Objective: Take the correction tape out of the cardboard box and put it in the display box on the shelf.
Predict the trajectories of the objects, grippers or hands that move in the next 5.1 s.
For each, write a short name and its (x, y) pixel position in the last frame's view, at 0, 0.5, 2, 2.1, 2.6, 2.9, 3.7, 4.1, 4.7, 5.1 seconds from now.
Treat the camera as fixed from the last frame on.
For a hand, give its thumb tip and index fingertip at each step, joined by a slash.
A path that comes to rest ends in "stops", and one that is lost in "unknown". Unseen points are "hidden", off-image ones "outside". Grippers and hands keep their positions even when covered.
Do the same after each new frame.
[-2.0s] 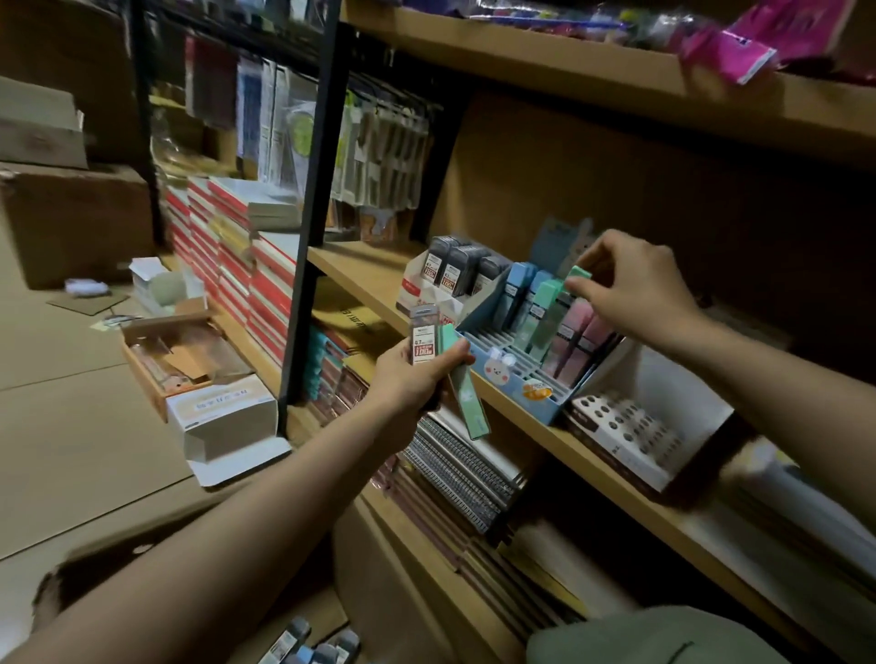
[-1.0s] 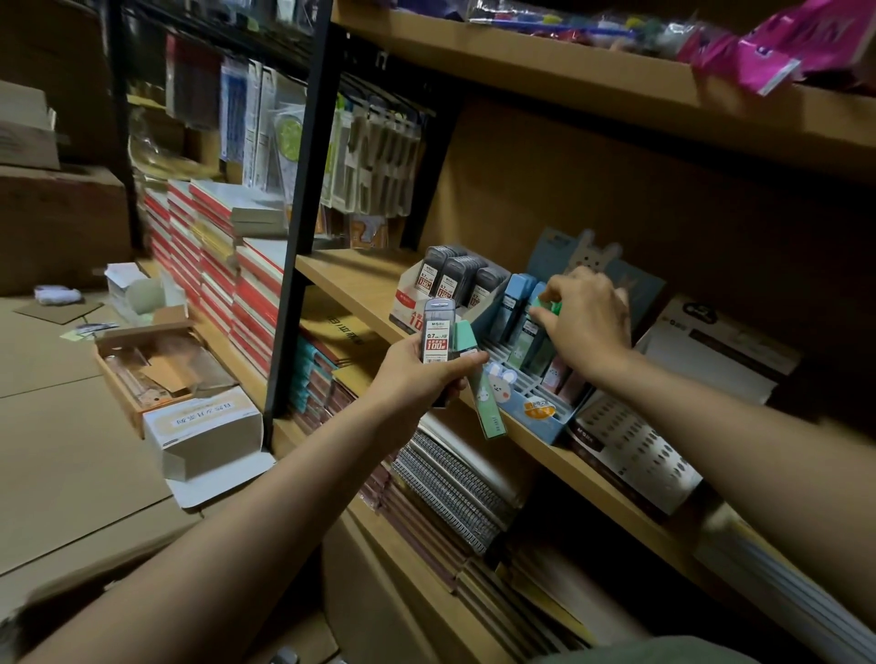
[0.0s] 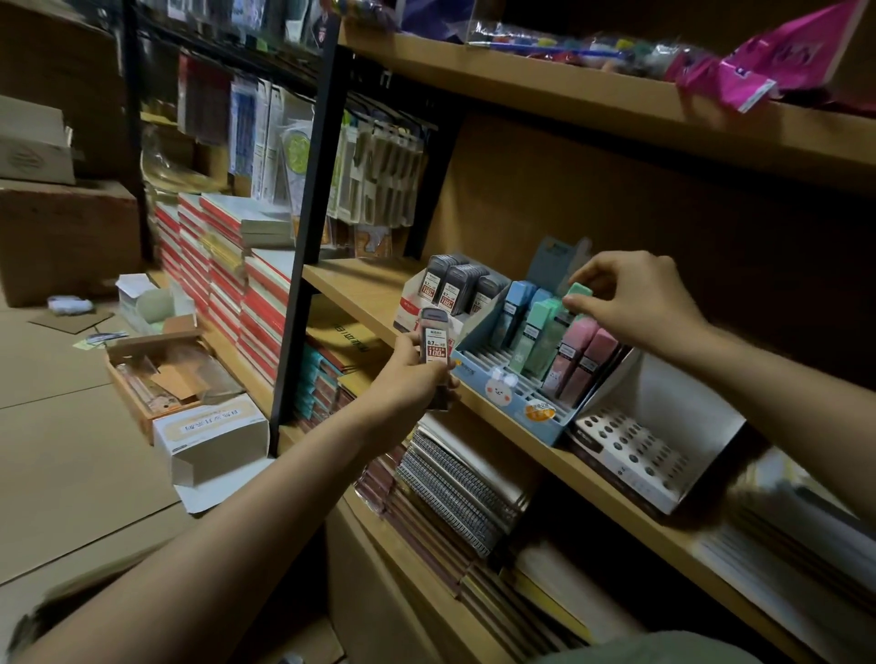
green slim case: (556, 330) (548, 346) stops
gray case with white label: (435, 348) (436, 355) (494, 269) (484, 281) (474, 304) (482, 303) stops
left hand: (448, 368)/(441, 339) (439, 372)/(437, 341) (465, 362)/(459, 310) (465, 357)/(459, 303) (472, 361)/(463, 308) (463, 379)/(466, 314) outside outside outside outside
right hand: (562, 298)/(571, 281) (549, 315)/(563, 295) (501, 242)/(514, 237) (488, 258)/(498, 251) (471, 294)/(483, 274) (486, 266)/(488, 256) (372, 631)/(376, 555) (366, 628)/(374, 553) (364, 634)/(372, 555) outside

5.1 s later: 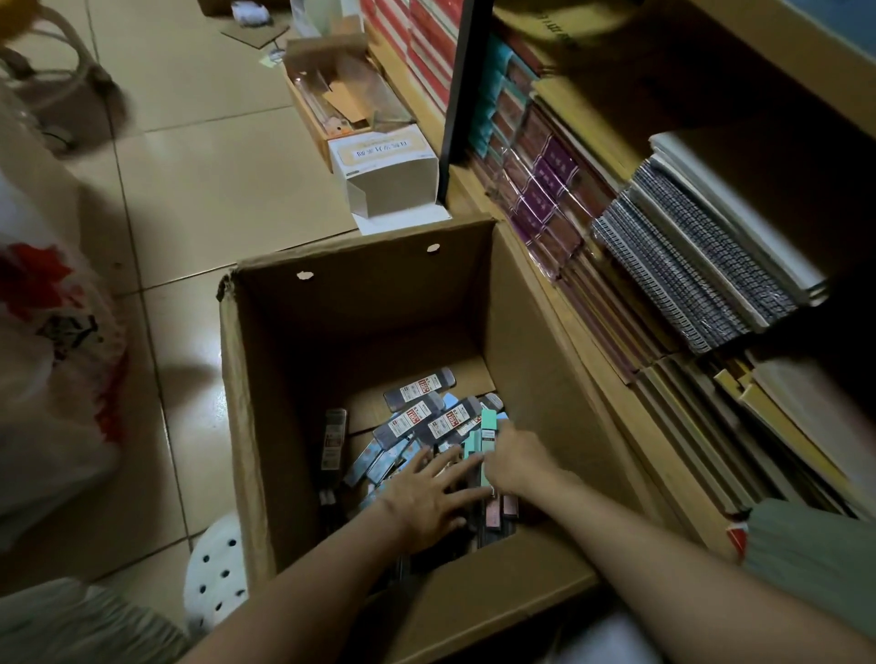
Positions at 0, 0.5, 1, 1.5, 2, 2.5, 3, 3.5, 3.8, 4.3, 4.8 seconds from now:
green slim case: (471, 452) (445, 454) (429, 460) (406, 438) (420, 438) (400, 432) (398, 437) (434, 254) (560, 126) (586, 34) outside
pink slim case: (511, 504) (492, 489) (475, 475) (475, 441) (470, 442) (410, 417) (406, 421) (474, 249) (636, 65) outside outside
gray case with white label: (449, 420) (449, 420) (449, 420) (449, 420) (449, 420) (457, 410) (446, 404) (544, 249) outside outside outside
left hand: (470, 513)/(494, 477) (444, 494)/(461, 466) (446, 457)/(422, 432) (406, 423)/(408, 417) (435, 424)/(425, 423) (415, 418)/(413, 415) (413, 417)/(413, 411) (466, 265)/(470, 260) (636, 74)/(638, 92) outside outside
right hand: (486, 454)/(498, 415) (471, 458)/(475, 422) (458, 481)/(466, 435) (473, 431)/(481, 402) (475, 425)/(476, 401) (468, 415)/(458, 380) (464, 404)/(464, 388) (571, 226)/(573, 215) outside outside outside

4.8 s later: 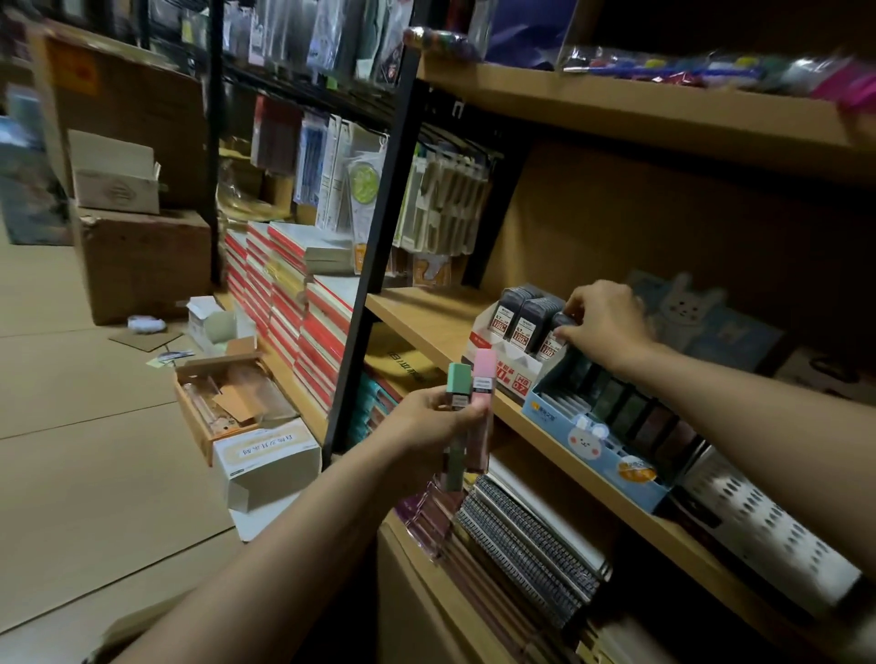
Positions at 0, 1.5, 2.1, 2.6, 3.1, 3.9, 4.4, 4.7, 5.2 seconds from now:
green slim case: (456, 422) (553, 433) (588, 422) (635, 372) (614, 384) (623, 407) hidden hidden hidden
pink slim case: (480, 409) (664, 412) (667, 428) (667, 428) (667, 428) (667, 428) hidden hidden hidden
left hand: (486, 403)/(484, 398) (578, 456)/(566, 394) (600, 438)/(603, 399) (599, 470)/(598, 406) (602, 492)/(611, 419) (443, 621)/(439, 626) outside outside outside
right hand: (557, 331)/(568, 314) (671, 388)/(681, 373) (638, 384)/(641, 359) (646, 341)/(661, 322) (616, 359)/(634, 345) (482, 609)/(475, 598) outside outside outside

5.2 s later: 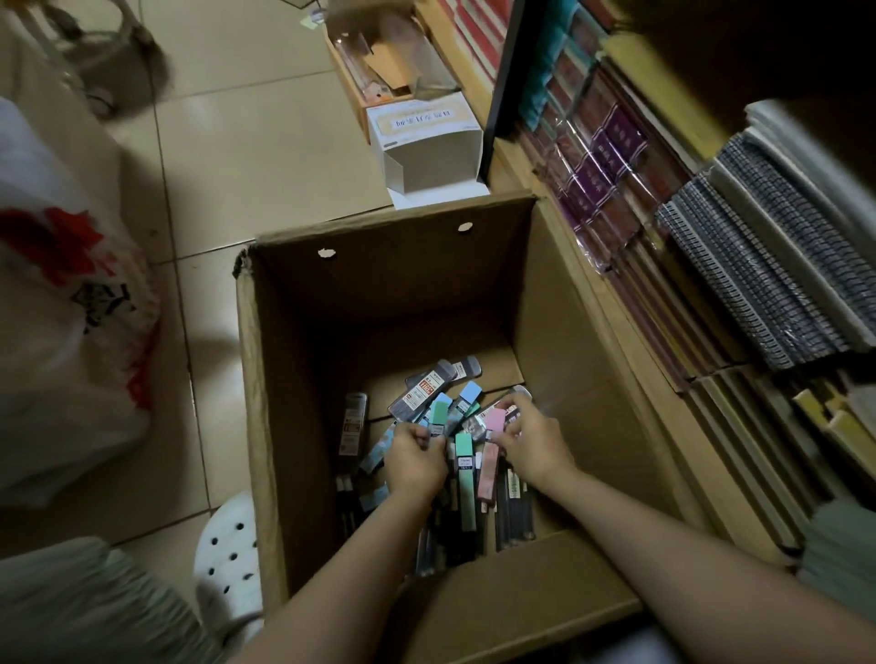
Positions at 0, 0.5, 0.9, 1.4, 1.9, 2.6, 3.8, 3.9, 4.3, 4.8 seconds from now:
green slim case: (438, 422) (449, 425) (422, 416) (418, 424) (466, 336) outside outside outside outside outside
pink slim case: (490, 455) (469, 434) (441, 419) (437, 431) (485, 348) hidden outside outside hidden hidden
gray case with white label: (504, 408) (498, 411) (493, 413) (480, 423) (519, 368) hidden outside outside outside hidden
left hand: (439, 434)/(431, 433) (465, 430)/(463, 420) (436, 420)/(433, 411) (432, 425)/(428, 418) (487, 356)/(479, 339) unknown
right hand: (493, 433)/(496, 412) (476, 408)/(473, 388) (470, 423)/(500, 390) (466, 429)/(497, 387) (519, 370)/(529, 328) unknown

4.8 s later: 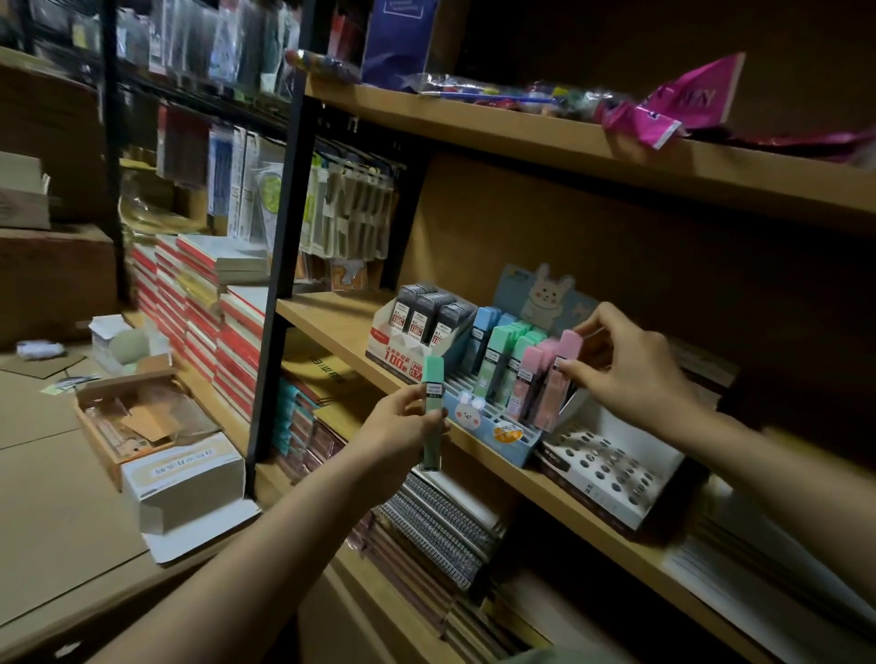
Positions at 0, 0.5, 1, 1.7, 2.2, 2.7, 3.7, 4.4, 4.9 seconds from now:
green slim case: (433, 408) (440, 414) (459, 414) (515, 348) (505, 371) (511, 368) stops
pink slim case: (557, 379) (544, 383) (546, 389) (542, 397) stops
left hand: (438, 411)/(444, 387) (447, 418)/(446, 404) (461, 422)/(461, 402) (492, 453)/(493, 398) (483, 467)/(495, 410) (485, 467)/(498, 408) outside outside outside
right hand: (555, 367)/(574, 341) (545, 370)/(560, 349) (547, 366)/(563, 353) (522, 318)/(537, 305) (507, 348)/(521, 336) (513, 343)/(529, 323) outside outside outside

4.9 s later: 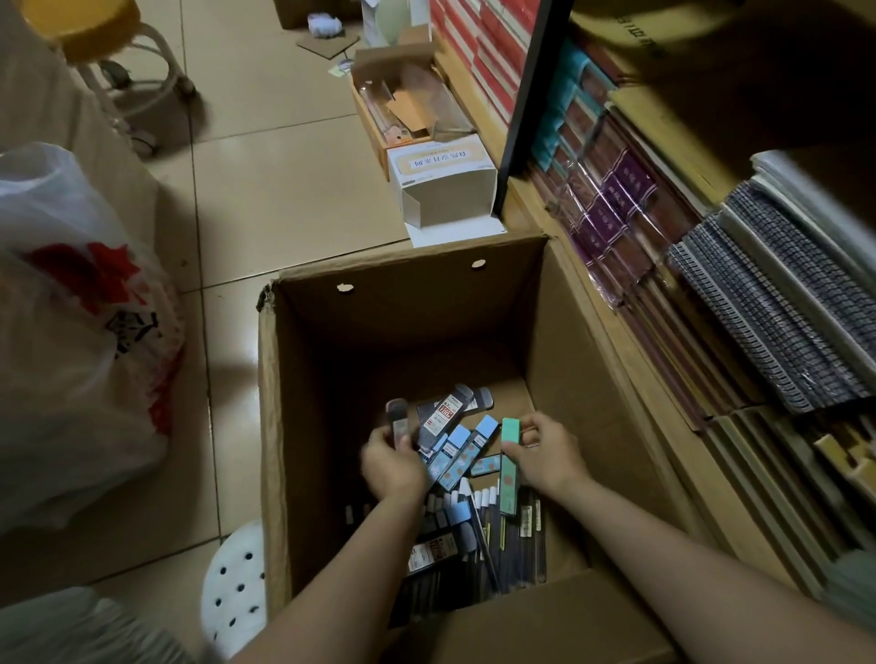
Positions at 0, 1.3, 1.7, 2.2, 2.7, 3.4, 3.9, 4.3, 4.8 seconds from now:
green slim case: (509, 465) (549, 401) outside hidden hidden outside stops
gray case with white label: (400, 429) (506, 365) outside hidden hidden hidden hidden outside outside
gray case with white label: (443, 415) (483, 366) (663, 169) outside outside outside outside hidden outside
left hand: (401, 433)/(394, 428) (489, 376)/(488, 365) (722, 129)/(710, 131) outside outside outside outside outside outside
right hand: (502, 443)/(510, 427) (542, 366)/(559, 328) outside unknown

